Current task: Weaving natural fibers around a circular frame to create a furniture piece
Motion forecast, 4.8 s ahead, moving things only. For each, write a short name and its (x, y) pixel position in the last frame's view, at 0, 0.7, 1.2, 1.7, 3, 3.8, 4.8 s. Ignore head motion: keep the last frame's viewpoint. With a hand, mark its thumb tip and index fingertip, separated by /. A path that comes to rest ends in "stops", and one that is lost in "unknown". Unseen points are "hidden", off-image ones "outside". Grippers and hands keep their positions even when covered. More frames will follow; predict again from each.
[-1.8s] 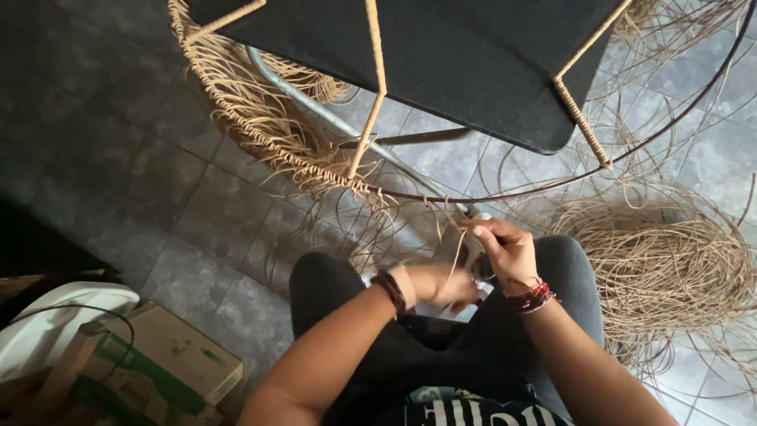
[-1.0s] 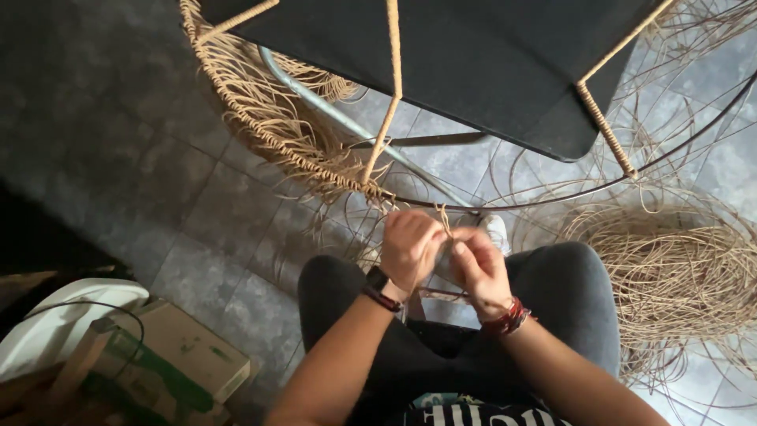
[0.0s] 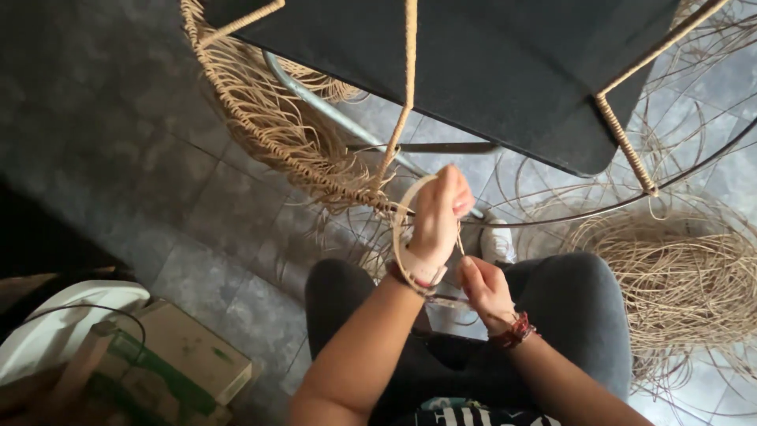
tan fiber strand: (459, 240) (454, 237) (453, 230) (408, 210) hidden hidden hidden
tan fiber strand: hidden hidden hidden hidden hidden (657, 310) outside
left hand: (442, 165)/(450, 198) (430, 266)/(452, 289) (473, 268)/(475, 273) (414, 246)/(425, 220) (655, 291)/(659, 296) (631, 303)/(629, 307) outside
right hand: (463, 260)/(454, 280) (449, 291)/(452, 309) (456, 225)/(464, 222) (409, 214)/(413, 207) (631, 326)/(628, 318) (642, 314)/(650, 320) outside/(751, 387)

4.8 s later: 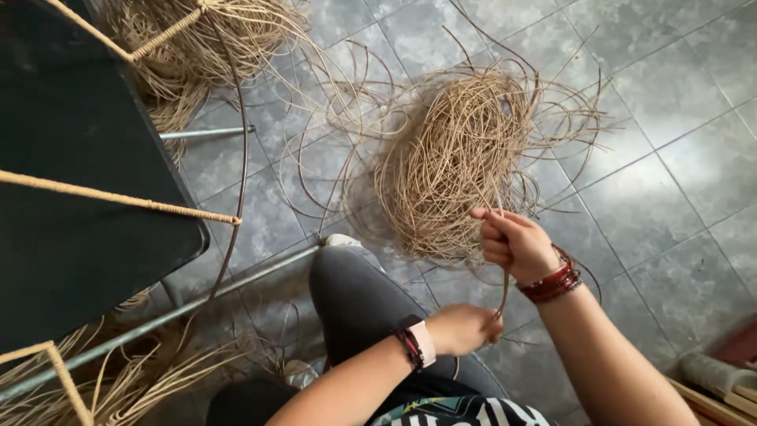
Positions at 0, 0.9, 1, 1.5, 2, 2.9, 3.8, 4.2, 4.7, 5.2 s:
tan fiber strand: (505, 284) (534, 263) (495, 289) (524, 260) (526, 260) (495, 243) (452, 257) (440, 263) (421, 290) (351, 342)
left hand: (498, 325)/(498, 326) (486, 239)/(501, 231) (464, 220)/(479, 238) (463, 218)/(479, 207) (503, 298)/(492, 294) (472, 258)/(482, 244) (434, 235)/(443, 233) (419, 242)/(426, 236) (419, 305)/(409, 293) (337, 390)/(297, 340)
right hand: (491, 217)/(476, 219) (539, 278)/(518, 301) (541, 275)/(514, 291) (531, 277)/(516, 297) (521, 220)/(507, 233) (501, 240)/(485, 260) (457, 270)/(441, 293) (458, 276)/(450, 291) (433, 294)/(434, 297) (367, 341)/(370, 335)

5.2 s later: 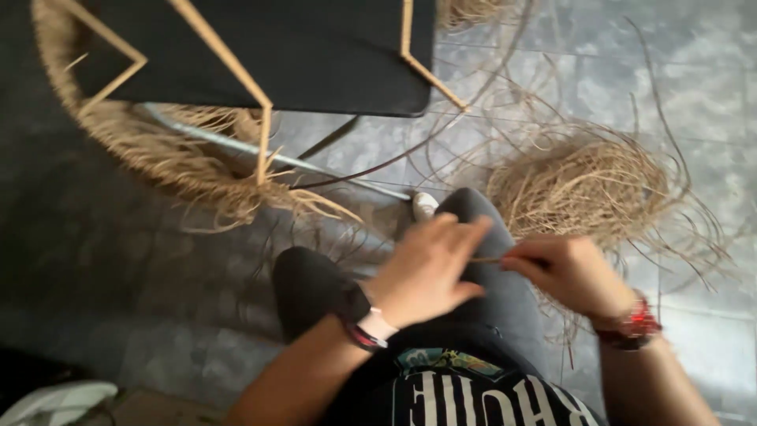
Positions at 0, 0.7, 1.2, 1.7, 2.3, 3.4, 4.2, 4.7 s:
tan fiber strand: (492, 260) (410, 244) (401, 238) (408, 233) (386, 211) (380, 180) (388, 180) (378, 197)
left hand: (473, 284)/(477, 224) (398, 249)/(385, 256) (380, 255)/(380, 247) (397, 239)/(390, 240) (324, 215)/(318, 220) (378, 190)/(371, 181) (382, 163)/(375, 165) (383, 227)/(385, 240)
right hand: (512, 267)/(512, 265) (428, 243)/(426, 237) (419, 236)/(422, 237) (415, 229)/(417, 233) (456, 216)/(452, 218) (383, 183)/(382, 168) (396, 188)/(391, 182) (386, 210)/(388, 202)

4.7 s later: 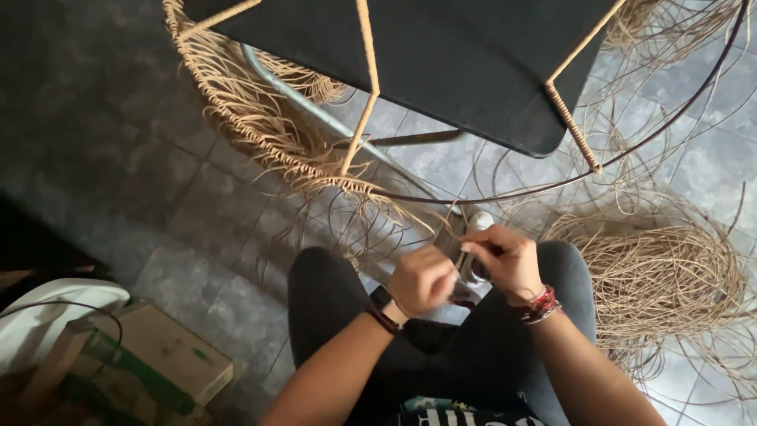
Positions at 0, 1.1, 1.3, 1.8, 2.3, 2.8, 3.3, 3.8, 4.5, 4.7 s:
tan fiber strand: (455, 232) (457, 234) (461, 238) (467, 237) (471, 233) (460, 236) (449, 221) (441, 218) (437, 236) (436, 237)
left hand: (453, 269)/(448, 281) (477, 270)/(481, 277) (483, 295)/(478, 301) (463, 284)/(450, 294) (476, 278)/(464, 296) (443, 267)/(443, 241) (448, 209)/(440, 210) (433, 161)/(426, 169) (431, 264)/(435, 279) (431, 256)/(437, 273)
right hand: (459, 247)/(463, 240) (466, 238)/(463, 241) (469, 236)/(465, 237) (481, 236)/(476, 238) (483, 238)/(479, 241) (467, 250)/(462, 250) (466, 243)/(459, 237) (457, 264)/(442, 267) (445, 284)/(448, 280) (458, 223)/(457, 195)

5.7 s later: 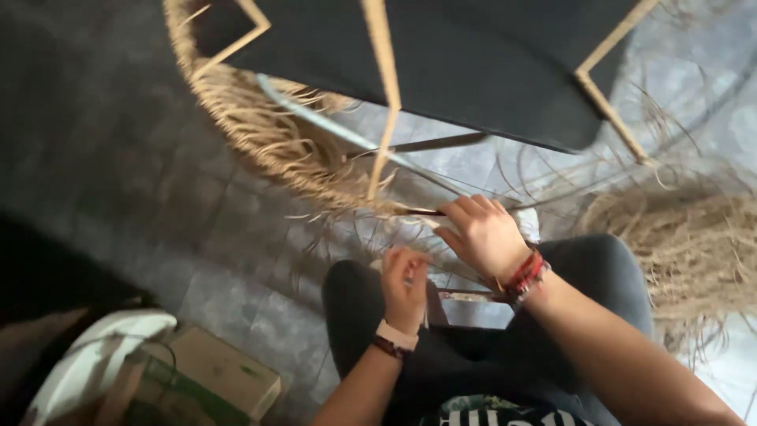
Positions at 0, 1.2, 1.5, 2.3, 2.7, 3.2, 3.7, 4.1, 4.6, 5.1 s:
tan fiber strand: hidden (644, 265) (686, 301) outside outside outside outside outside outside outside
left hand: (429, 263)/(433, 262) (676, 281)/(668, 279) (685, 291)/(666, 325) outside outside outside outside outside (752, 367)/outside outside
right hand: (441, 230)/(447, 217) (641, 260)/(621, 263) (675, 312)/(673, 336) outside outside outside outside outside outside outside

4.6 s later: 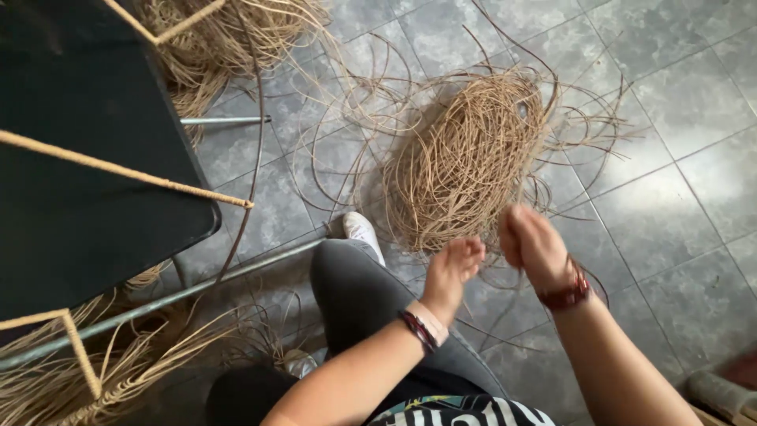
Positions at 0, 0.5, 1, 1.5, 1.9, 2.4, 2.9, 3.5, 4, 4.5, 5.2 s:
tan fiber strand: (515, 266) (495, 272) (482, 237) (469, 254) (472, 277) (338, 317) (280, 352) (271, 356) (274, 347) (252, 337) (185, 289)
left hand: (458, 244)/(476, 242) (477, 241)/(498, 258) (459, 226)/(474, 227) (451, 228)/(465, 229) (454, 300)/(461, 265) (299, 355)/(275, 315) (246, 397)/(208, 367) (264, 390)/(220, 347) (271, 370)/(244, 346) (205, 380)/(213, 378) (226, 340)/(217, 323)
right hand: (513, 210)/(501, 228) (503, 220)/(487, 219) (493, 248)/(481, 259) (482, 262)/(474, 282) (468, 285)/(468, 289) (394, 303)/(398, 296) (325, 327)/(334, 319) (292, 343)/(297, 335) (287, 346)/(294, 339) (301, 306)/(306, 303) (206, 288)/(198, 288)

